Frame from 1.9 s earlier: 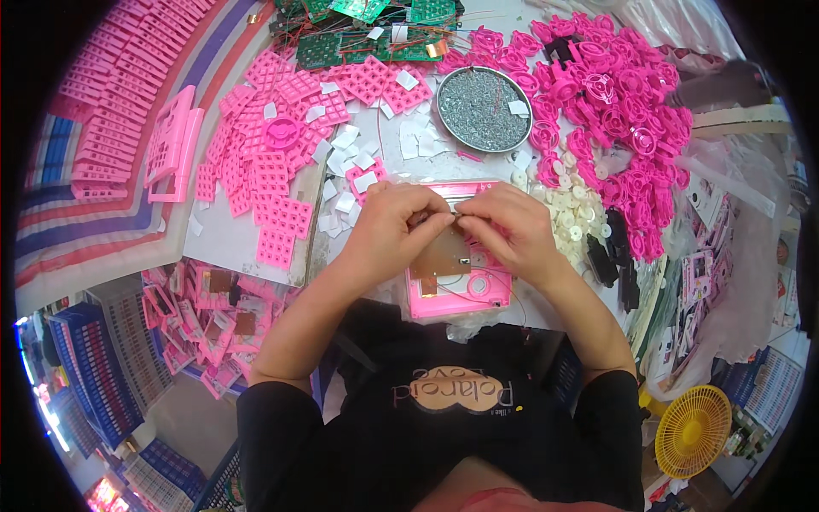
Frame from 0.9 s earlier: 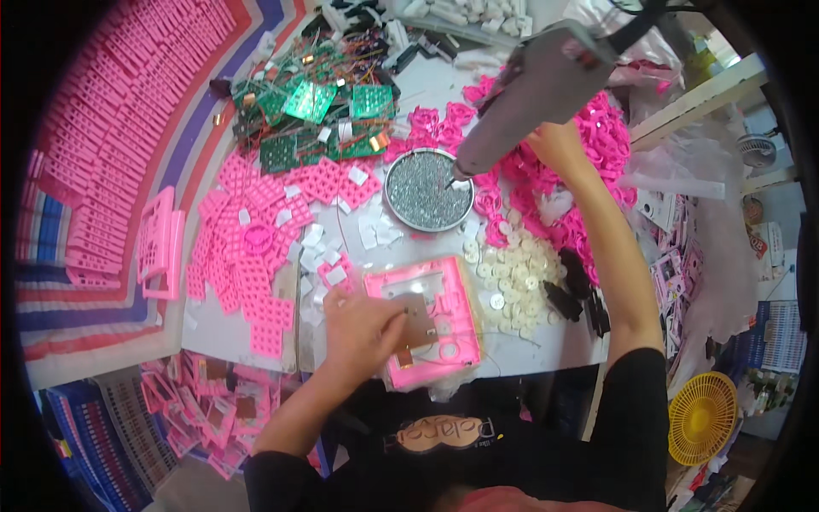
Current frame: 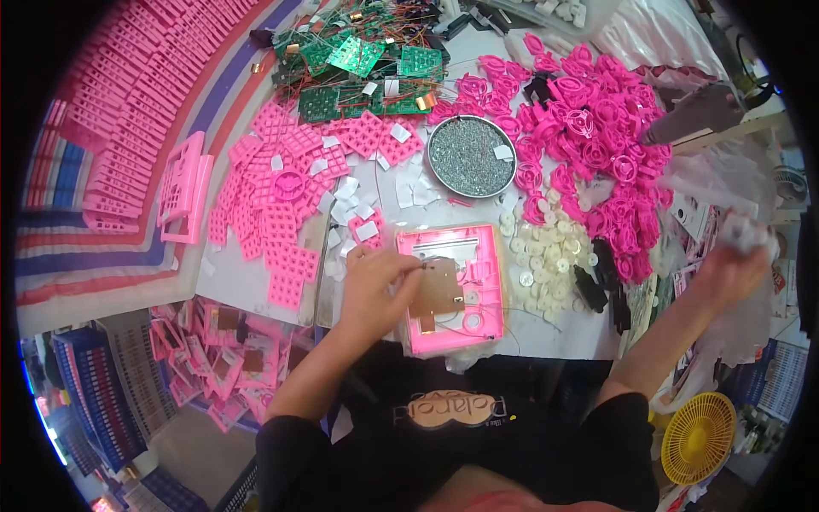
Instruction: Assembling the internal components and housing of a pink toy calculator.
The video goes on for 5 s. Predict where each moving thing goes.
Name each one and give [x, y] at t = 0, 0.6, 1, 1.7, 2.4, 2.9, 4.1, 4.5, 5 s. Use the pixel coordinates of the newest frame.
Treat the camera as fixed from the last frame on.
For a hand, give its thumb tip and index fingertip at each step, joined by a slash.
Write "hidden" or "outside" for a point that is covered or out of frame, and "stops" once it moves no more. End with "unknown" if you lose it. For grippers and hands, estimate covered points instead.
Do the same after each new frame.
white plastic latch mechanism: [745, 234] [465, 287] [454, 282] [448, 292] [441, 300] [441, 297] [443, 297] [453, 293] [453, 288]
gray electric screwdriver: [694, 113] [694, 113] [694, 113] [694, 113] [694, 113] [694, 113] [694, 113] [694, 113] [551, 59]
left hand: [417, 275]/[417, 269] [416, 275]/[414, 271] [414, 274]/[413, 267] [423, 283]/[431, 271] [426, 290]/[442, 266] [421, 280]/[428, 271] [443, 277]/[433, 282] [438, 277]/[429, 277] [459, 164]/[452, 162]
right hand: [749, 229]/[751, 209] [475, 313]/[472, 268] [478, 279]/[477, 242] [462, 306]/[450, 273] [463, 306]/[446, 282] [458, 308]/[442, 276] [477, 306]/[464, 282] [486, 292]/[475, 257] [529, 45]/[527, 8]

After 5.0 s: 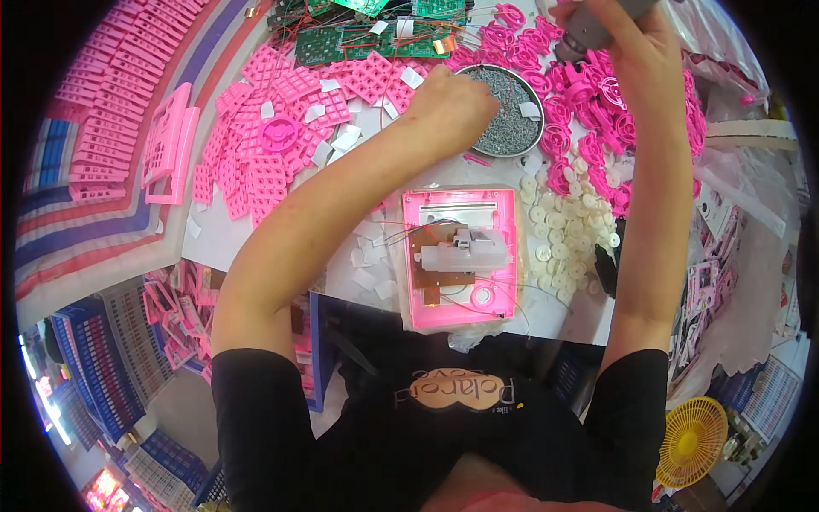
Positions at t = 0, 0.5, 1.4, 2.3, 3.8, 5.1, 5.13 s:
white plastic latch mechanism: [463, 253] [487, 256] [467, 257] [478, 253] [465, 208] [489, 211] [489, 211]
gray electric screwdriver: [601, 18] [692, 314] [627, 302] [720, 102] [720, 102] [683, 276] [682, 275]
left hand: [481, 117]/[474, 114] [476, 253]/[474, 249] [453, 275]/[442, 245] [449, 274]/[445, 237] [476, 109]/[472, 104] [487, 249]/[486, 243] [487, 248]/[486, 242]
right hand: outside [622, 351]/[630, 257] [494, 309]/[506, 253] [489, 281]/[481, 199] [496, 227]/[500, 190] [586, 285]/[605, 208] [586, 284]/[604, 208]

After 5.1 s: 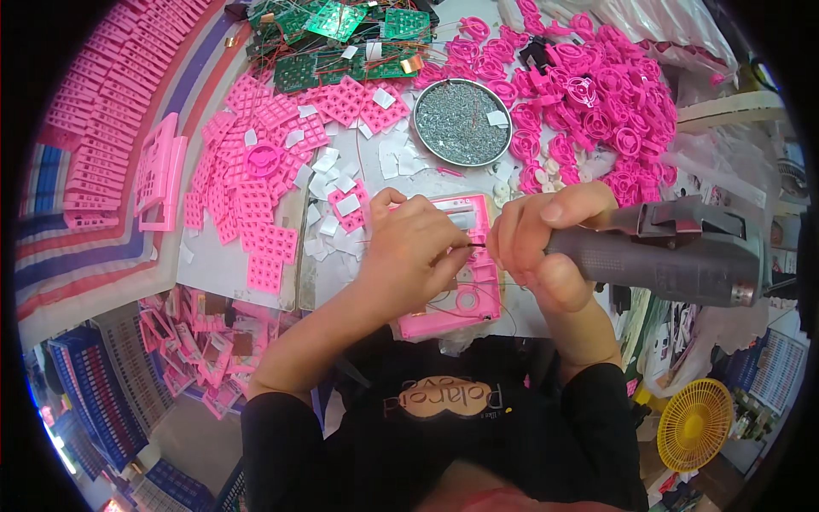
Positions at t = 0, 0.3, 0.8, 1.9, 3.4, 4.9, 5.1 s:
gray electric screwdriver: [646, 253] [652, 255] [586, 173] [675, 48] stops
pink toy housing with cartoon faceplate: [155, 166] [155, 166] [155, 166] [155, 166] [160, 153] [404, 245] [412, 251]
magenta round plastic knob: hidden hidden hidden [583, 147] [460, 272] hidden hidden
left hand: [463, 255]/[461, 249] [463, 249]/[457, 243] [447, 237]/[447, 212] [297, 323]/[288, 291] [187, 143]/[143, 133] [369, 277]/[357, 225] [364, 270]/[336, 220]
right hand: [544, 271]/[556, 200] [549, 269]/[557, 199] [476, 177]/[490, 149] [585, 163]/[590, 155] [468, 263]/[469, 253] [458, 304]/[481, 243] [451, 282]/[454, 212]

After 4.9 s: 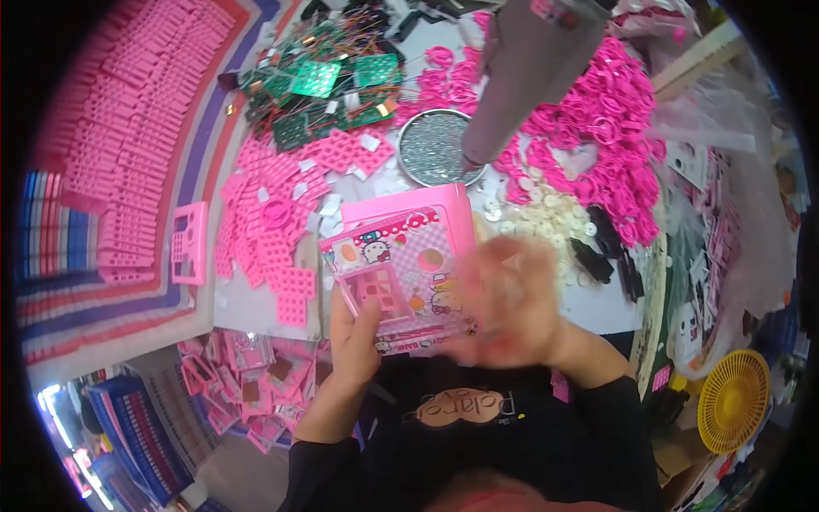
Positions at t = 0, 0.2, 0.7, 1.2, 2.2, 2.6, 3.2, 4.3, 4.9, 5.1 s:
pink toy housing with cartoon faceplate: [403, 269] [406, 273] [391, 270] [392, 276] [386, 247] [405, 250] [447, 292] [437, 279] stops
small white plastic disc: hidden hidden hidden hidden hidden hidden hidden [500, 295] [468, 322] [471, 310]
left hand: [377, 301]/[363, 258] [373, 295]/[345, 256] [404, 301]/[312, 251] [405, 304]/[323, 254] [314, 280]/[336, 263] [329, 256]/[351, 249] [403, 339]/[426, 315] [473, 317]/[480, 310] [466, 338]/[461, 334] [461, 332]/[458, 315]
right hand: [453, 313]/[457, 255] [446, 295]/[443, 233] [424, 314]/[436, 246] [426, 321]/[427, 259] [452, 313]/[442, 268] [463, 318]/[455, 274] [493, 285]/[472, 250] [501, 304]/[503, 295] [471, 322]/[472, 311] [480, 304]/[478, 294]

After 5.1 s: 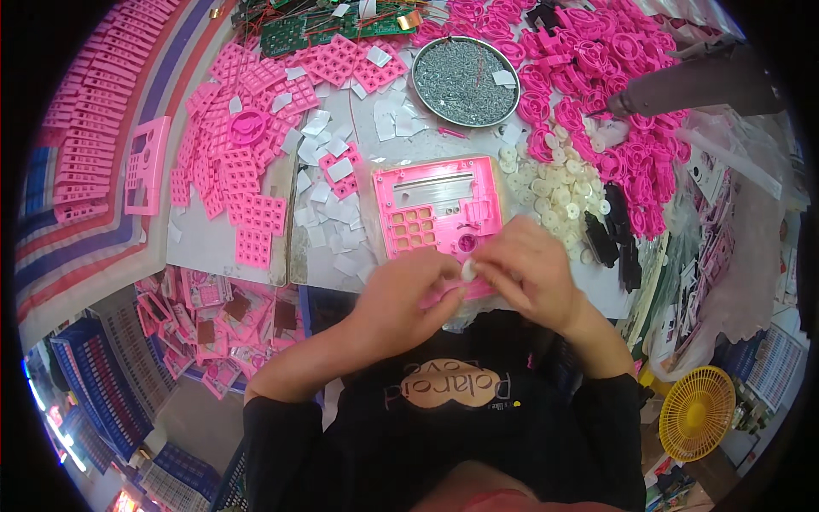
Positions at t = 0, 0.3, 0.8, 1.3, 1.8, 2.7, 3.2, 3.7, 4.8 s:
gray electric screwdriver: [697, 84] [697, 84] [697, 84] [697, 84] [711, 83] [706, 63] stops
small white plastic disc: [470, 270] [464, 244] [466, 243] [468, 243] [468, 243] hidden hidden hidden hidden
pink button keypad: hidden hidden hidden hidden hidden [422, 268] [440, 251] [412, 236] hidden
left hand: [453, 294]/[453, 274] [442, 290]/[451, 257] [440, 289]/[450, 257] [288, 42]/[279, 44] [339, 63]/[322, 48] [407, 269]/[398, 259] [372, 282]/[359, 256] [355, 273]/[346, 258] [619, 435]/[698, 415]
right hand: [482, 266]/[484, 255] [473, 239]/[478, 236] [473, 242]/[480, 236] [530, 236]/[539, 218] [651, 62]/[665, 37] [436, 275]/[430, 241] [450, 264]/[438, 243] [419, 225]/[411, 205] [435, 316]/[427, 262]

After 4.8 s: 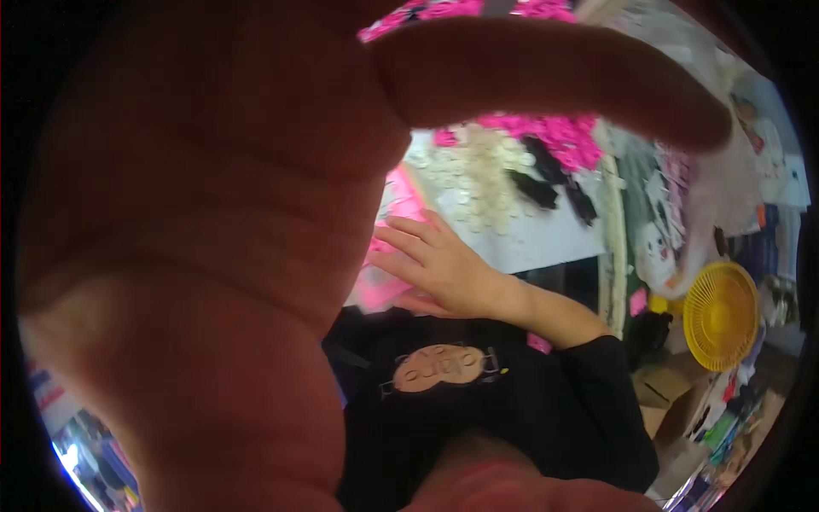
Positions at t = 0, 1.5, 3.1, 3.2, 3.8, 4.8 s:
green and brown circuit board with wires: hidden hidden [288, 42] [288, 42] [186, 53] [277, 207]
left hand: [500, 320]/[557, 261] [384, 293]/[360, 248] [309, 51]/[273, 49] [312, 53]/[276, 49] [173, 59]/[182, 55] [306, 264]/[291, 244]
right hand: [399, 307]/[366, 263] [498, 314]/[497, 290] [461, 269]/[448, 241] [460, 268]/[447, 241] [470, 250]/[462, 227] [302, 182]/[306, 189]

